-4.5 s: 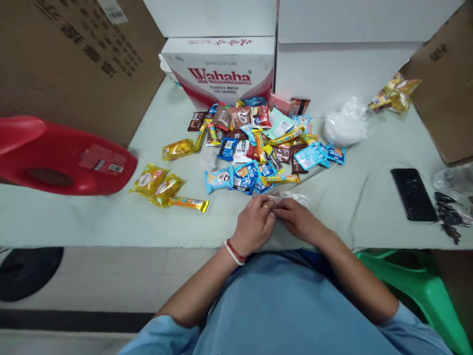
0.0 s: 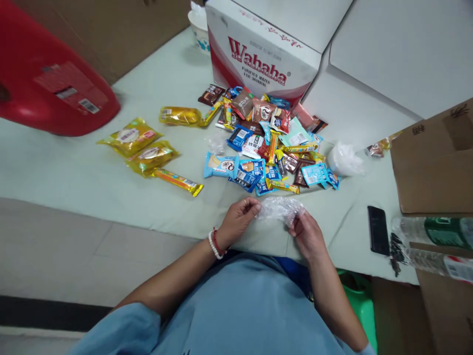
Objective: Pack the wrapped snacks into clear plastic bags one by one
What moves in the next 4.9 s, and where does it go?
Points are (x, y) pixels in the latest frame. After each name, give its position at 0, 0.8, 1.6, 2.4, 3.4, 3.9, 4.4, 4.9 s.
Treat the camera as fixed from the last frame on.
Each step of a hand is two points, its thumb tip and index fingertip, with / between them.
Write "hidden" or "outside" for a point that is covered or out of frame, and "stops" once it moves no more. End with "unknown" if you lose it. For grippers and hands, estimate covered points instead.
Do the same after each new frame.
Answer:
clear plastic bag: (278, 209) (269, 218) (286, 232) (271, 218) (297, 248) (279, 226) (293, 229) (298, 237)
left hand: (262, 205)/(259, 211) (251, 199)/(243, 197) (279, 211)/(274, 218) (230, 186)/(225, 194) (281, 205)/(273, 211) (243, 208)/(230, 195) (248, 225)/(243, 224) (255, 211)/(258, 213)
right hand: (301, 209)/(292, 214) (288, 213)/(288, 215) (303, 224)/(300, 227) (312, 212)/(313, 214) (317, 248)/(307, 242) (319, 234)/(307, 231) (311, 201)/(307, 203) (316, 208)/(311, 211)

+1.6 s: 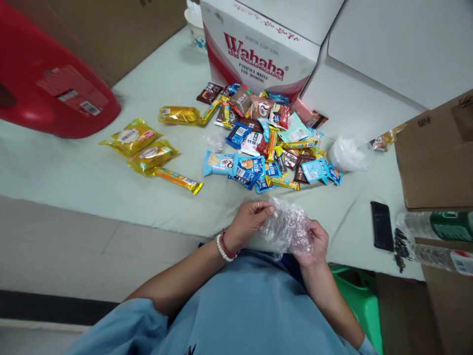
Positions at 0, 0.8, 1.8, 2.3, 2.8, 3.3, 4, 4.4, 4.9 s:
clear plastic bag: (285, 228) (270, 214) (296, 244) (278, 222) (292, 225) (298, 233) (291, 227) (276, 221) (261, 224)
left hand: (278, 208)/(274, 215) (229, 183)/(225, 192) (281, 202)/(273, 208) (243, 205)/(230, 193) (249, 222)/(244, 221) (256, 209)/(258, 210) (260, 222)/(268, 205) (242, 217)/(249, 204) (243, 217)/(249, 204)
right hand: (303, 220)/(301, 223) (313, 208)/(314, 210) (318, 244)/(307, 239) (320, 231)/(308, 228) (312, 198)/(308, 199) (317, 204)/(312, 207) (307, 219)/(302, 200) (322, 215)/(313, 212) (276, 124)/(272, 108)

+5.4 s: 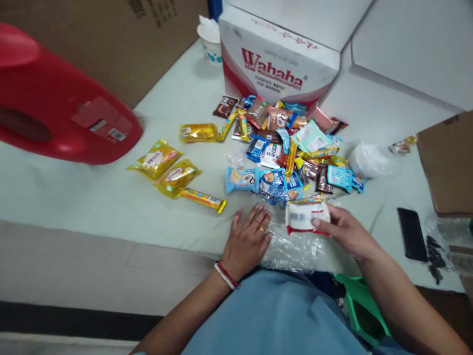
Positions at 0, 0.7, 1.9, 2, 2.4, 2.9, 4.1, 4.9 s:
red and white snack packet: (307, 217) (311, 228) (302, 230) (302, 230) (302, 230) (302, 230) (290, 226) (281, 227)
clear plastic bag: (292, 247) (292, 247) (295, 234) (293, 233) (298, 227) (298, 225) (291, 224) (288, 227)
left hand: (270, 233)/(274, 215) (259, 235)/(265, 211) (272, 259)/(280, 254) (268, 247)/(271, 248) (252, 209)/(250, 217) (253, 209)/(250, 215) (275, 230)/(284, 219) (259, 216)/(254, 195)
right hand: (312, 220)/(304, 211) (305, 234)/(300, 215) (311, 216)/(306, 216) (313, 217)/(307, 212) (330, 222)/(330, 211) (337, 222)/(330, 222) (288, 197)/(286, 178) (290, 238)/(277, 234)

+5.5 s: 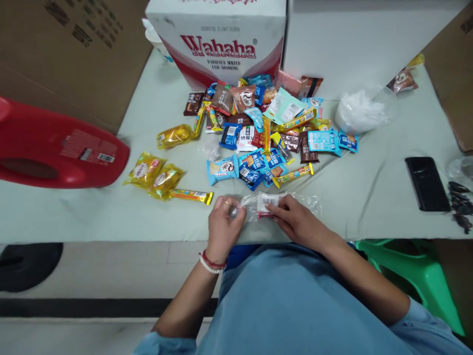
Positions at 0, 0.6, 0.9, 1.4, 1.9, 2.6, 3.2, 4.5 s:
red and white snack packet: (271, 205) (286, 203) (281, 202) (280, 199) (313, 194) (404, 86) (395, 76) (404, 81)
clear plastic bag: (273, 206) (286, 202) (281, 201) (281, 198) (310, 194) (405, 81) (396, 73) (404, 81)
left hand: (245, 205)/(242, 209) (278, 209)/(281, 204) (278, 205)/(281, 203) (281, 218)/(279, 197) (312, 237)/(324, 207) (251, 204)/(250, 195) (250, 205)/(252, 194) (248, 206)/(251, 204)
right hand: (277, 218)/(264, 211) (303, 202)/(305, 193) (290, 202)/(290, 206) (287, 205)/(285, 203) (317, 205)/(312, 201) (411, 93)/(413, 92) (399, 75)/(405, 81) (415, 168)/(436, 163)

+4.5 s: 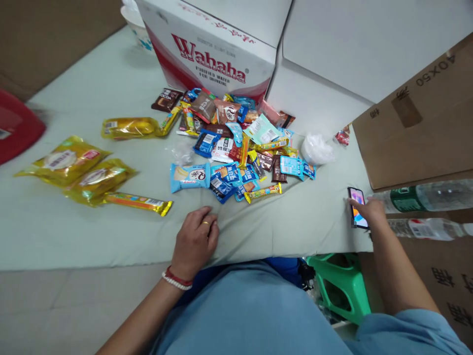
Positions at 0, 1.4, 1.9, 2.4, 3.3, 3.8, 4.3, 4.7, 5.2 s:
clear plastic bag: hidden (333, 144) (353, 144) (251, 219) (252, 230) (242, 235) (233, 231) (242, 218) (249, 222)
left hand: (215, 221)/(218, 219) (213, 222)/(218, 221) (209, 223)/(214, 220) (242, 223)/(239, 225) (235, 224)/(234, 227) (220, 212)/(213, 219) (224, 213)/(223, 225) (203, 207)/(200, 219) (211, 215)/(209, 199)
right hand: (349, 197)/(361, 195) (333, 141)/(332, 141) (349, 148)/(347, 148) (264, 220)/(263, 219) (268, 206)/(268, 211) (268, 218)/(265, 217) (242, 237)/(246, 216) (283, 211)/(284, 210) (300, 214)/(302, 213)

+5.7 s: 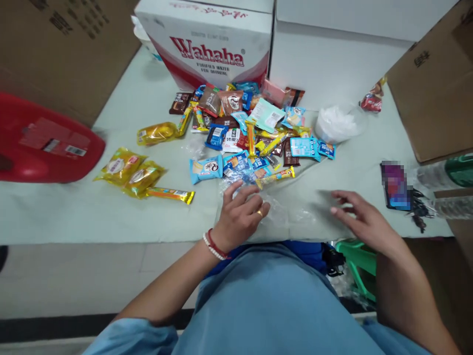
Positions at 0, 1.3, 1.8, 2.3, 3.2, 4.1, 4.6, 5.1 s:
clear plastic bag: (279, 209) (269, 211) (268, 218) (248, 223) (248, 223) (248, 223) (252, 215) (256, 211)
light blue snack packet: (206, 169) (206, 169) (206, 169) (206, 169) (206, 169) (260, 213) stops
left hand: (263, 206)/(269, 211) (247, 213)/(249, 193) (236, 209)/(243, 187) (229, 211)/(230, 193) (231, 211)/(232, 190) (218, 215)/(221, 196) (219, 226)/(228, 210) (218, 228)/(224, 211)
right hand: (327, 209)/(327, 195) (300, 188)/(299, 184) (290, 240)/(281, 236) (232, 180)/(228, 177) (262, 194)/(262, 186) (272, 224)/(259, 208) (263, 175)/(259, 176) (255, 158)/(252, 155)

